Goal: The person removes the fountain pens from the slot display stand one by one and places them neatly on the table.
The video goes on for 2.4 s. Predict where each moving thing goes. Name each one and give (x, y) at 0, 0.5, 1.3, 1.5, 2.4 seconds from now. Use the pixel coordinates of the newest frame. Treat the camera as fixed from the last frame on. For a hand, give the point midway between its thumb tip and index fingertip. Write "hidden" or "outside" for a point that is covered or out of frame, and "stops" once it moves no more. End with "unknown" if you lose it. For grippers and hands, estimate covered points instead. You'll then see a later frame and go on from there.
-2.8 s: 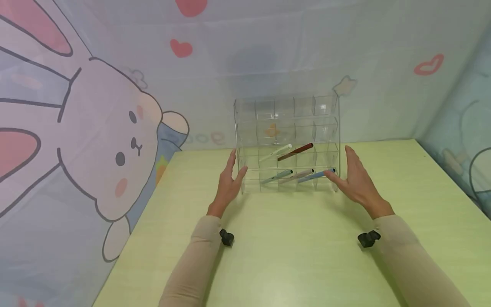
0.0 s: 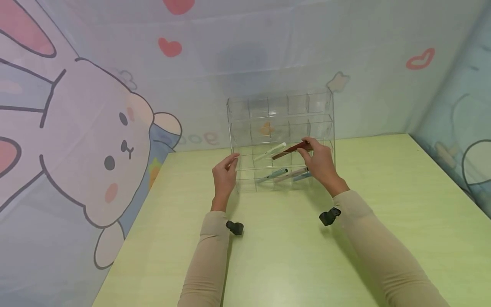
dark red fountain pen: (290, 150) (292, 149) (303, 142) (305, 141) (304, 148)
right hand: (294, 145) (293, 144) (305, 139) (309, 139) (315, 143)

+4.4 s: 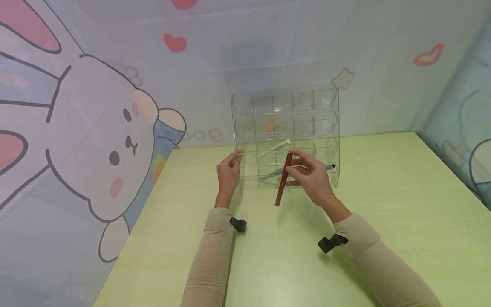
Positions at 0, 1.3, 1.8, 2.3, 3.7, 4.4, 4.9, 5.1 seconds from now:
dark red fountain pen: (284, 179) (276, 211) (274, 220) (273, 225) (275, 232) stops
right hand: (284, 159) (273, 189) (270, 198) (268, 203) (266, 211) stops

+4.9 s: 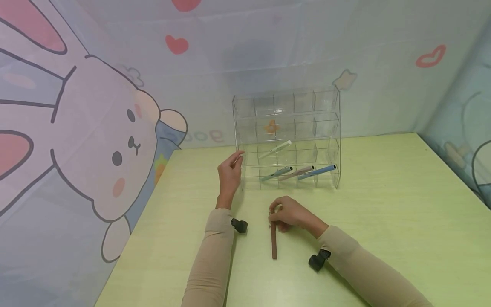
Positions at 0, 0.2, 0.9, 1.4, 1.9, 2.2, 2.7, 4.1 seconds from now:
right hand: (266, 212) (267, 212) (267, 210) (266, 211) (268, 205) (271, 196) (277, 183) (287, 154)

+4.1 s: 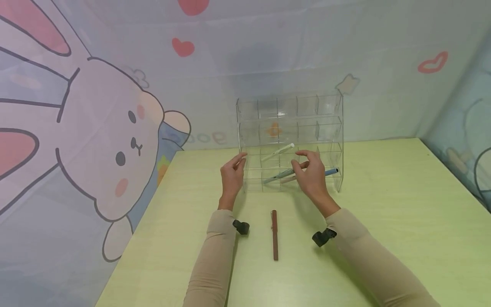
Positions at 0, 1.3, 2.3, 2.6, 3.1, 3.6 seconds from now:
white fountain pen: (278, 153) (278, 153) (278, 151) (280, 149) (286, 144) (295, 147)
right hand: (290, 156) (284, 146) (284, 143) (284, 143) (294, 140) (304, 141)

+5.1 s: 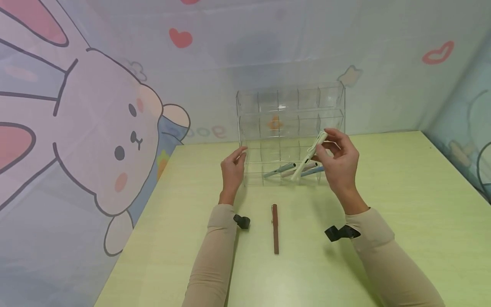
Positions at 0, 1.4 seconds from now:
white fountain pen: (308, 156) (306, 176)
right hand: (314, 140) (304, 154)

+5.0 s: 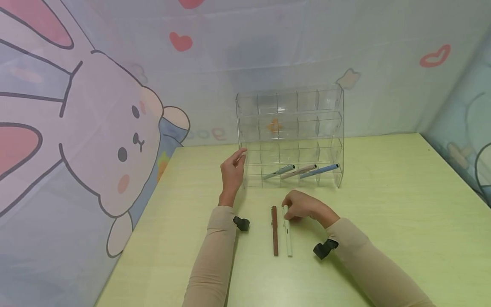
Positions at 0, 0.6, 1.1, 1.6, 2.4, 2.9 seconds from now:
right hand: (280, 209) (281, 209) (280, 208) (279, 207) (279, 207) (281, 198)

